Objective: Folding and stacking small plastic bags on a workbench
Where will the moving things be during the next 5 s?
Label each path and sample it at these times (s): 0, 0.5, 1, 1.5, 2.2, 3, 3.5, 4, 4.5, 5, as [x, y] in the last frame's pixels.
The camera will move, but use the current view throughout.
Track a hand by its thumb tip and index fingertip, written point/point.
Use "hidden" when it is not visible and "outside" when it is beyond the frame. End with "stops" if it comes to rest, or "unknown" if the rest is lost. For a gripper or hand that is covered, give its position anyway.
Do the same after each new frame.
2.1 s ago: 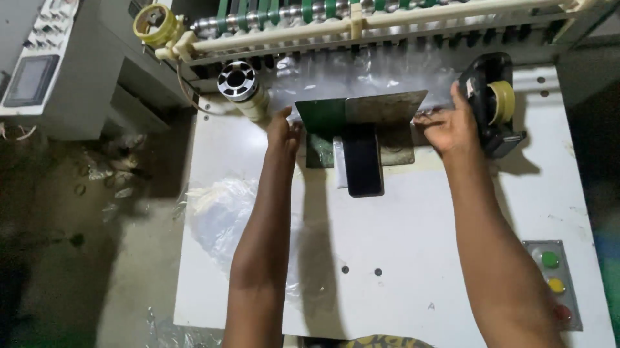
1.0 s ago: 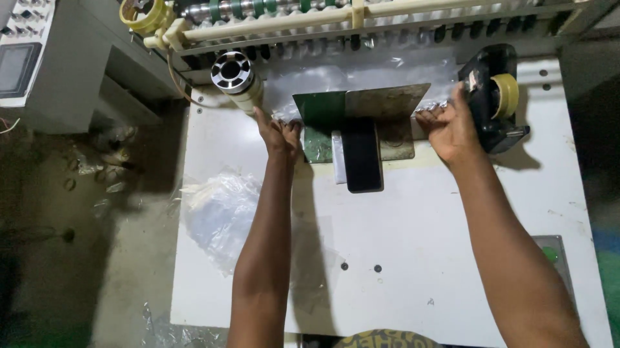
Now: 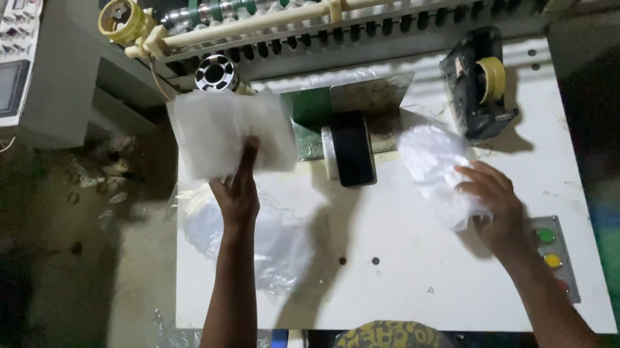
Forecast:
stack of clear plastic bags: [232, 133] [388, 225] [395, 225] [394, 320] [384, 311] [406, 263] [369, 300] [387, 279] [383, 236] [386, 263]
stack of clear plastic bags: [441, 174] [450, 193] stops
single clear plastic bag: hidden hidden hidden hidden hidden [279, 245] [308, 271] [353, 254] [383, 236] [386, 263]
left hand: [257, 141]/[242, 133] [385, 254]/[374, 216] [382, 264]/[371, 250] [362, 336]/outside [367, 299]/[367, 290] [291, 257]/[286, 251] [331, 276]/[341, 271] [359, 279]/[355, 258] [406, 289]/[410, 278] [389, 271]/[375, 236]
right hand: [468, 199]/[458, 185] [390, 254]/[398, 217] [400, 261]/[405, 237] [428, 326]/[422, 328] [408, 308]/[395, 298] [407, 279]/[407, 258] [377, 314]/[366, 290] [433, 303]/[393, 269] [410, 263]/[410, 264] [396, 252]/[387, 242]

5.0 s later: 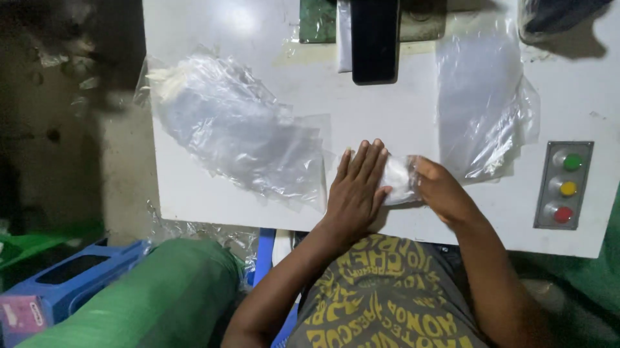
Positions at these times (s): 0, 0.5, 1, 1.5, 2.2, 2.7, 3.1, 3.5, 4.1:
stack of clear plastic bags: [392, 180] [388, 176] [396, 190] [394, 210] [410, 147] [419, 176] [439, 172] [454, 211] [456, 203]
single clear plastic bag: [392, 180] [396, 174] [397, 185] [394, 210] [410, 147] [419, 176] [439, 172] [454, 211] [456, 203]
left hand: [395, 188]/[387, 149] [383, 187]/[381, 151] [386, 191]/[372, 150] [389, 200]/[387, 196] [390, 160]/[412, 140] [406, 196]/[422, 181] [427, 196]/[441, 186] [444, 210]/[454, 199] [458, 118]/[429, 104]
right hand: [406, 170]/[396, 158] [375, 216]/[378, 175] [400, 187]/[406, 161] [402, 198]/[400, 199] [547, 41]/[562, 11] outside [480, 134]/[484, 111] [444, 202]/[470, 197] [480, 108]/[498, 92]

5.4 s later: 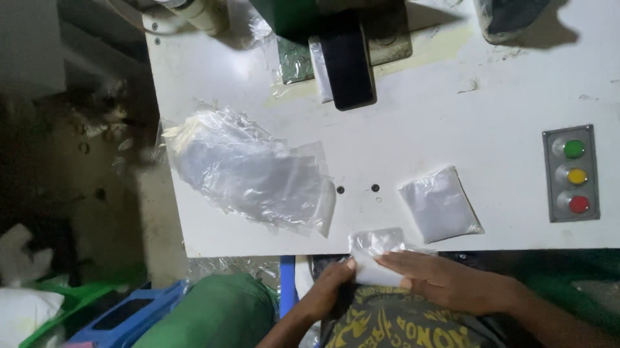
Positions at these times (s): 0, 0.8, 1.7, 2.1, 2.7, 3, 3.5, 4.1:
stack of clear plastic bags: [383, 257] [370, 199] [356, 224] [381, 189] [372, 160] [390, 185] [410, 171] [409, 172]
single clear plastic bag: hidden hidden [302, 209] [352, 185] [381, 155] [397, 183] [412, 171] [409, 172]
left hand: [355, 263]/[372, 265] [361, 201]/[356, 180] [317, 217]/[327, 208] [337, 195]/[345, 173] [404, 212]/[412, 202] [400, 212]/[402, 186] [407, 193]/[382, 153] [389, 187]/[381, 155]
right hand: [400, 282]/[377, 258] [394, 218]/[397, 190] [370, 231]/[360, 210] [402, 193]/[389, 181] [410, 184]/[407, 172] [423, 186]/[417, 178] [428, 176]/[429, 146] [408, 189]/[414, 149]

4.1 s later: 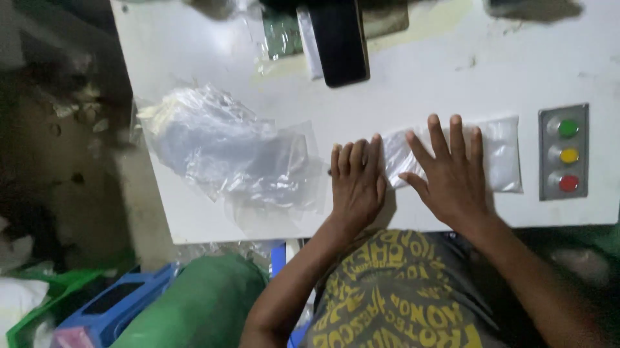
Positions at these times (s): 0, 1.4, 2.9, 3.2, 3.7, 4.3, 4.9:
stack of clear plastic bags: [494, 155] [494, 155] [483, 161] outside hidden hidden hidden
stack of clear plastic bags: [407, 159] [383, 115] [484, 154] outside hidden hidden hidden
single clear plastic bag: [494, 155] [494, 155] [483, 161] outside hidden hidden hidden
single clear plastic bag: [407, 159] [383, 115] [484, 154] outside hidden hidden hidden
left hand: [385, 174]/[378, 141] [376, 150]/[395, 117] [491, 185]/[449, 152] [478, 209]/[485, 183] [263, 194]/[253, 188] [199, 160]/[190, 156] [223, 135]/[188, 123]
right hand: [405, 176]/[412, 135] outside [483, 175]/[528, 154] [566, 177]/[568, 170] unknown

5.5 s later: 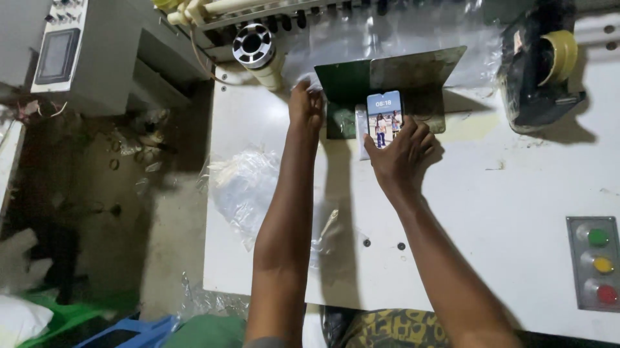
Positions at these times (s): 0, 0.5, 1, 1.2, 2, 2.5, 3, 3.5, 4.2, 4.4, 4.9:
stack of clear plastic bags: [325, 50] [325, 50] [325, 50] [325, 50] [317, 47] [329, 140] [448, 202] [478, 214] [431, 236] [428, 338] [403, 319]
stack of clear plastic bags: [441, 41] [441, 41] [441, 41] [441, 41] [469, 33] [489, 182] stops
left hand: [309, 78]/[311, 79] [296, 73]/[307, 93] [294, 80]/[305, 73] [281, 82]/[300, 73] [319, 62]/[314, 67] [332, 155]/[324, 140] [369, 188]/[332, 159] [373, 230]/[375, 221] [407, 280]/[403, 270] [392, 327]/[403, 321] [379, 320]/[392, 332]
right hand: [365, 141]/[404, 121] [484, 82]/[477, 98] [507, 53]/[470, 59] [505, 54]/[473, 57] [457, 55]/[475, 50] [497, 242]/[492, 193] [451, 204]/[458, 202] [486, 221]/[489, 209] [437, 272]/[435, 253] outside/[421, 342] [424, 343]/[399, 317]

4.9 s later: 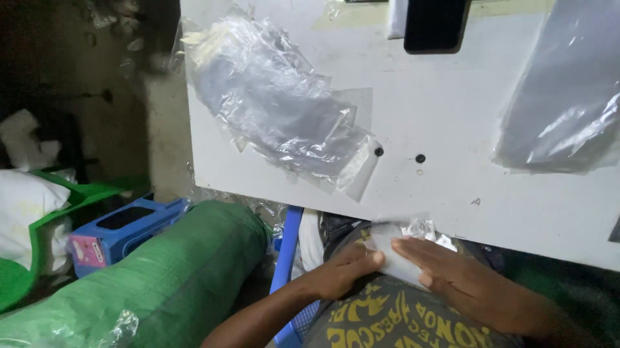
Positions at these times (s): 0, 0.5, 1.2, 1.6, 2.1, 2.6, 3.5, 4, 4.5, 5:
stack of clear plastic bags: [407, 249] [424, 198] [468, 185] [472, 159] [484, 191] [428, 162] [457, 160] [450, 155] [430, 190] [433, 208]
single clear plastic bag: hidden hidden [329, 143] [321, 159] [395, 169] [417, 152] [455, 160] [448, 155] [429, 189] [431, 207]
left hand: [379, 252]/[391, 261] [408, 189]/[400, 167] [317, 129]/[306, 128] [303, 133]/[314, 128] [392, 191]/[409, 169] [460, 190]/[480, 186] [446, 178]/[438, 129] [425, 162]/[425, 121] [428, 172]/[425, 154] [428, 182]/[430, 178]
right hand: [425, 275]/[401, 244] [443, 203]/[439, 187] [471, 192]/[474, 173] [457, 172]/[462, 157] [471, 193]/[488, 168] [466, 185]/[460, 175] [489, 157]/[498, 127] [454, 153]/[469, 112] [439, 180]/[445, 160] [442, 190]/[435, 190]

